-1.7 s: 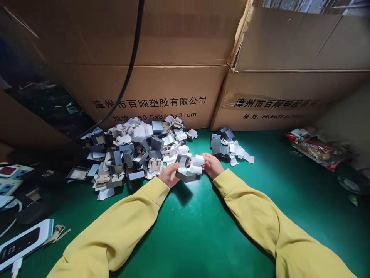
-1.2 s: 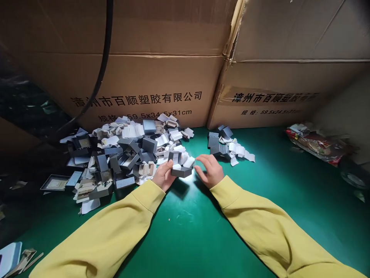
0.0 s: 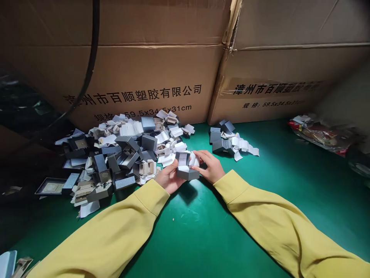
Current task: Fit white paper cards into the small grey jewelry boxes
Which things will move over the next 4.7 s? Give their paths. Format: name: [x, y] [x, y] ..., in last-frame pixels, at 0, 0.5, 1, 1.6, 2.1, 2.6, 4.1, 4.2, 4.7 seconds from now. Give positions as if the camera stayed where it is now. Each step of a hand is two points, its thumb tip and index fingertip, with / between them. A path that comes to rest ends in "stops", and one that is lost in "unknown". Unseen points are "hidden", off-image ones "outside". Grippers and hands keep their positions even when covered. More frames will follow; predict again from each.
folded white paper card: [194, 161] [199, 155] [204, 157] [196, 165] [195, 167] [195, 167] [192, 170] stops
left hand: [177, 158]/[188, 158] [187, 170]/[185, 156] [193, 179]/[186, 163] [194, 178]/[188, 161] [193, 178]/[189, 159] [192, 176]/[187, 156] [189, 170]/[186, 153] stops
right hand: [193, 166]/[192, 153] [198, 161]/[197, 152] [203, 164]/[204, 148] [198, 174]/[196, 154] [198, 177]/[193, 155] [196, 175]/[198, 164] [198, 179]/[193, 173] [198, 179]/[193, 173] [200, 175]/[194, 175]

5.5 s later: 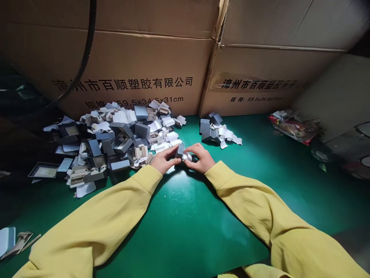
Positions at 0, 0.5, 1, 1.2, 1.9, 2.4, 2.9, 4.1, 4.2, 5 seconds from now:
small grey hinged jewelry box: [181, 152] [182, 155] [182, 155] [182, 156] [182, 156] [184, 158] [185, 157] [187, 161] stops
folded white paper card: [187, 157] [188, 160] [188, 161] [188, 162] [188, 161] [187, 159] [186, 159] [187, 164] [187, 164] [186, 159]
left hand: [182, 161]/[181, 145] [183, 162]/[183, 146] [183, 163]/[183, 147] [183, 163]/[183, 147] [183, 162]/[182, 147] [181, 158]/[183, 145] [183, 156]/[184, 145] [185, 157]/[187, 150] stops
right hand: [186, 161]/[183, 154] [186, 165]/[181, 161] [184, 164]/[182, 160] [183, 165]/[182, 161] [185, 172]/[182, 162] [194, 154]/[191, 146] [189, 159]/[188, 149] [186, 160]/[187, 155] [188, 160]/[187, 155] [189, 164]/[180, 162]

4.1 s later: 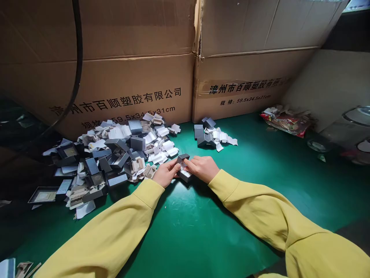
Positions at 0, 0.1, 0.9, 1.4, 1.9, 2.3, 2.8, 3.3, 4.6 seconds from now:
left hand: [181, 164]/[184, 157] [182, 164]/[184, 158] [182, 163]/[185, 159] [176, 159]/[182, 153] [173, 157]/[178, 152] [175, 158]/[180, 153] [176, 159]/[181, 153] [176, 158]/[181, 152] [177, 163]/[182, 155]
right hand: [184, 168]/[184, 162] [185, 167]/[184, 162] [186, 171]/[178, 171] [190, 168]/[183, 169] [193, 162]/[187, 160] [191, 162]/[183, 157] [189, 161]/[182, 159] [186, 158]/[183, 159] [185, 158]/[182, 154]

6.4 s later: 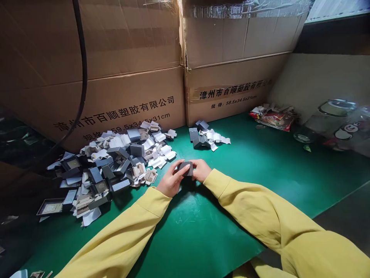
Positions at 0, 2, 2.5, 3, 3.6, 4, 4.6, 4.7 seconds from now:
small grey hinged jewelry box: [186, 169] [196, 160] [196, 160] [196, 160] [196, 160] [193, 161] [202, 151] [202, 151]
right hand: [184, 173]/[185, 172] [216, 151]/[215, 141] [215, 152]/[215, 140] [214, 161]/[207, 160] [201, 183]/[182, 183] [177, 189]/[170, 183] [177, 165]/[173, 163] [173, 158]/[168, 157]

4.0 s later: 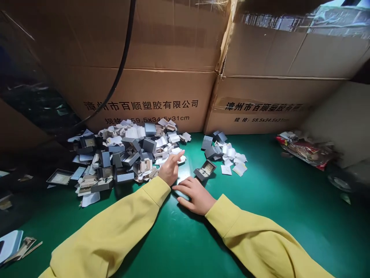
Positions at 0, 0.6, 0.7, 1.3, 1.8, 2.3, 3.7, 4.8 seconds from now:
small grey hinged jewelry box: [205, 172] [218, 163] stops
small grey hinged jewelry box: [149, 145] [149, 145] [149, 145] [158, 143] [164, 163] [170, 165] [171, 165] [179, 170]
left hand: [175, 163]/[182, 152] [170, 173]/[180, 169] [168, 173]/[179, 168] [166, 167]/[169, 166] [161, 159]/[164, 155] [162, 161]/[175, 160] [162, 160]/[173, 158] [175, 168]/[180, 163]
right hand: [180, 198]/[174, 188] [186, 171]/[181, 168] [183, 162]/[178, 160] [155, 146]/[158, 145] [173, 178]/[169, 171] [191, 158]/[190, 160] [185, 165]/[183, 165] [180, 170]/[178, 170]

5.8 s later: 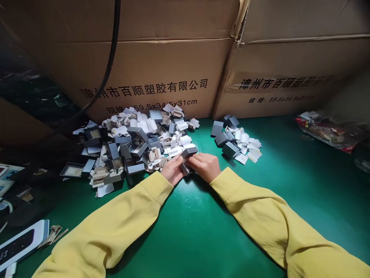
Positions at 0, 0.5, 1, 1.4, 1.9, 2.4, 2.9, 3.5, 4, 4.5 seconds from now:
small grey hinged jewelry box: [188, 160] [189, 158] [189, 159] [188, 159] [171, 161] [165, 160] [159, 161] [162, 164] [175, 169] [189, 155]
white and beige paper card: hidden hidden hidden hidden hidden hidden hidden [170, 146] [190, 143] [189, 139]
left hand: [184, 157]/[187, 152] [183, 156]/[186, 154] [187, 158]/[190, 152] [187, 155]/[188, 151] [163, 155]/[173, 152] [156, 156]/[167, 150] [154, 155]/[166, 153] [154, 156]/[167, 151] [171, 156]/[184, 159] [184, 149]/[193, 147]
right hand: [188, 161]/[191, 164] [190, 159]/[187, 158] [186, 162]/[190, 163] [187, 160]/[187, 160] [199, 147]/[195, 145] [187, 149]/[188, 141] [181, 152]/[185, 151] [166, 147]/[168, 145] [193, 151]/[190, 146] [209, 152]/[204, 143]

